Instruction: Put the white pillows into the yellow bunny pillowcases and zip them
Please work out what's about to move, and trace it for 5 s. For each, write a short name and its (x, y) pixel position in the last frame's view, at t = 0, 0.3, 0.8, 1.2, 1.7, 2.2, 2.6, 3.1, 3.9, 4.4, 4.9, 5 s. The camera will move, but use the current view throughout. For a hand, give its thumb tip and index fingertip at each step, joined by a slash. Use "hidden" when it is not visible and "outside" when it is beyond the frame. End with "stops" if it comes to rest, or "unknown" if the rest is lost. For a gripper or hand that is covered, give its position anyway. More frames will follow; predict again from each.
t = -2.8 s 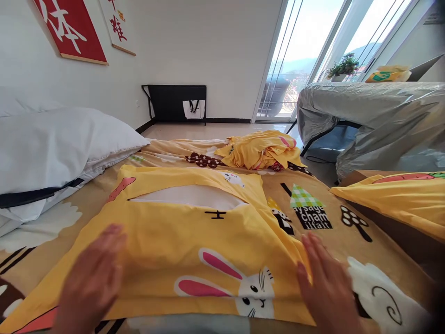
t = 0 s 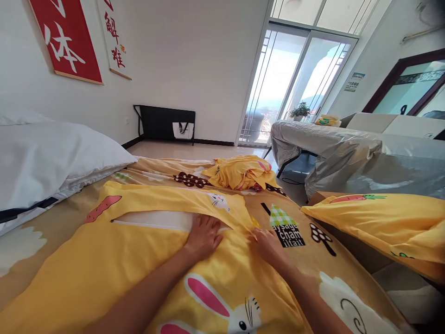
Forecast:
yellow bunny pillowcase: (174, 255) (171, 251) (183, 242) (183, 249) (182, 247) (187, 248) (187, 247) (187, 247) (203, 238) (205, 238) (197, 246) (198, 246)
white pillow: (163, 221) (163, 220) (171, 221) (171, 222) (170, 222) (172, 220) (182, 218) (184, 215) (201, 211) stops
left hand: (223, 235)/(221, 226) (222, 236)/(219, 226) (220, 213)/(221, 206) (223, 220)/(224, 218) (225, 217)/(227, 205) (218, 220)/(222, 219) (234, 209)/(232, 218) (235, 213)/(227, 218) (252, 199)/(249, 202) (244, 198)/(237, 209) (235, 227)/(238, 231) (236, 230)/(241, 234)
right hand: (248, 235)/(245, 231) (207, 214)/(202, 198) (226, 202)/(220, 196) (237, 200)/(231, 196) (239, 202)/(233, 197) (242, 201)/(236, 193) (241, 201)/(236, 194) (239, 200)/(231, 196) (249, 212)/(246, 214) (247, 214)/(249, 218) (229, 216)/(226, 203) (229, 218)/(225, 204)

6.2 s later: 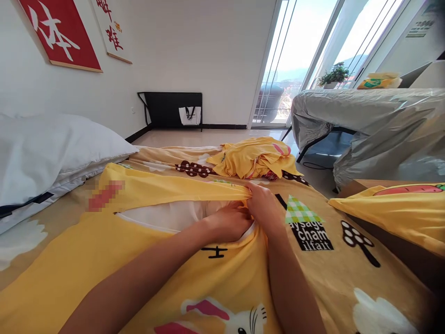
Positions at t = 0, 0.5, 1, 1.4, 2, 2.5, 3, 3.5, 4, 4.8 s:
white pillow: (174, 216) (172, 217) (171, 216) (176, 216) (177, 218) (176, 217) (177, 218) (176, 217) (176, 215) (146, 219)
left hand: (246, 228)/(249, 228) (237, 216)/(233, 216) (234, 210)/(237, 201) (245, 211)/(248, 216) (247, 214)/(252, 216) (241, 202)/(245, 193) (242, 201)/(243, 191) (245, 200)/(246, 194) (241, 197)/(245, 193) (202, 215)/(202, 218)
right hand: (254, 198)/(243, 191) (256, 201)/(247, 200) (252, 200)/(243, 197) (252, 199)/(241, 190) (250, 199)/(239, 192) (250, 197)/(239, 192) (242, 199)/(234, 195) (245, 192)/(247, 190) (243, 201)/(239, 198) (250, 179)/(259, 184)

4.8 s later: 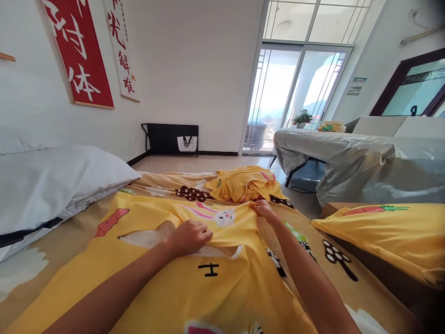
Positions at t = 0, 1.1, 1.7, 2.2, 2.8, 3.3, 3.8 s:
yellow bunny pillowcase: (184, 269) (194, 270) (198, 262) (197, 271) (191, 266) (185, 261) (181, 251)
white pillow: (156, 239) (192, 257) (197, 245) (198, 252) (184, 253) (184, 243) (186, 226)
left hand: (205, 235)/(204, 238) (265, 166)/(255, 171) (249, 167)/(241, 171) (264, 176)/(257, 180) (131, 201)/(123, 210) (116, 190)/(116, 197) (123, 212)/(118, 224)
right hand: (244, 203)/(251, 207) (249, 189)/(246, 185) (270, 291)/(260, 280) (296, 239)/(285, 226) (267, 181)/(263, 183) (268, 189)/(269, 195) (244, 205)/(246, 207)

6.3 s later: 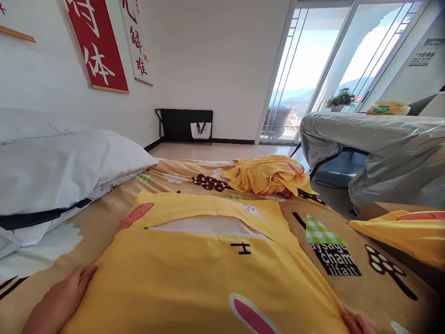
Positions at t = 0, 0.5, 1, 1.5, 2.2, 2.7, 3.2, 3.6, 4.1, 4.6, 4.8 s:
yellow bunny pillowcase: (205, 264) (200, 267) (200, 268) (194, 271) (195, 268) (193, 267) (193, 267) (198, 269) (199, 279) (196, 282) (199, 279)
left hand: (93, 269)/(90, 285) (184, 223)/(187, 208) (143, 235)/(154, 221) (144, 232)/(153, 223) (143, 231)/(153, 223) (140, 229)/(149, 223) (140, 227)/(147, 227) (141, 228)/(147, 228) (175, 219)/(179, 221) (173, 213)/(171, 221) (172, 214)/(169, 223)

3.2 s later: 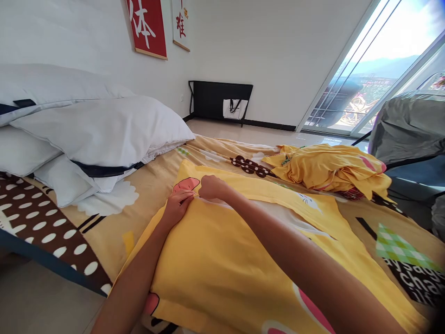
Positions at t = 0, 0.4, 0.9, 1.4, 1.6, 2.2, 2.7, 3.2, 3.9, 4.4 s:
yellow bunny pillowcase: (247, 246) (252, 249) (260, 260) (256, 262) (259, 260) (260, 260) (261, 264) (261, 261) (257, 257) (254, 257)
left hand: (193, 196)/(197, 197) (193, 198)/(197, 198) (236, 196)/(236, 199) (230, 190)/(228, 198) (227, 191)/(224, 199) (285, 207)/(283, 212) (281, 209)/(282, 208) (289, 204)/(283, 206) (309, 219)/(308, 216) (320, 215)/(311, 213)
right hand: (203, 194)/(201, 191) (236, 201)/(234, 201) (244, 197)/(240, 194) (261, 204)/(256, 201) (290, 213)/(290, 217) (297, 214)/(292, 218) (288, 222)/(280, 221) (291, 220)/(283, 220) (323, 233)/(315, 234) (337, 232)/(329, 233)

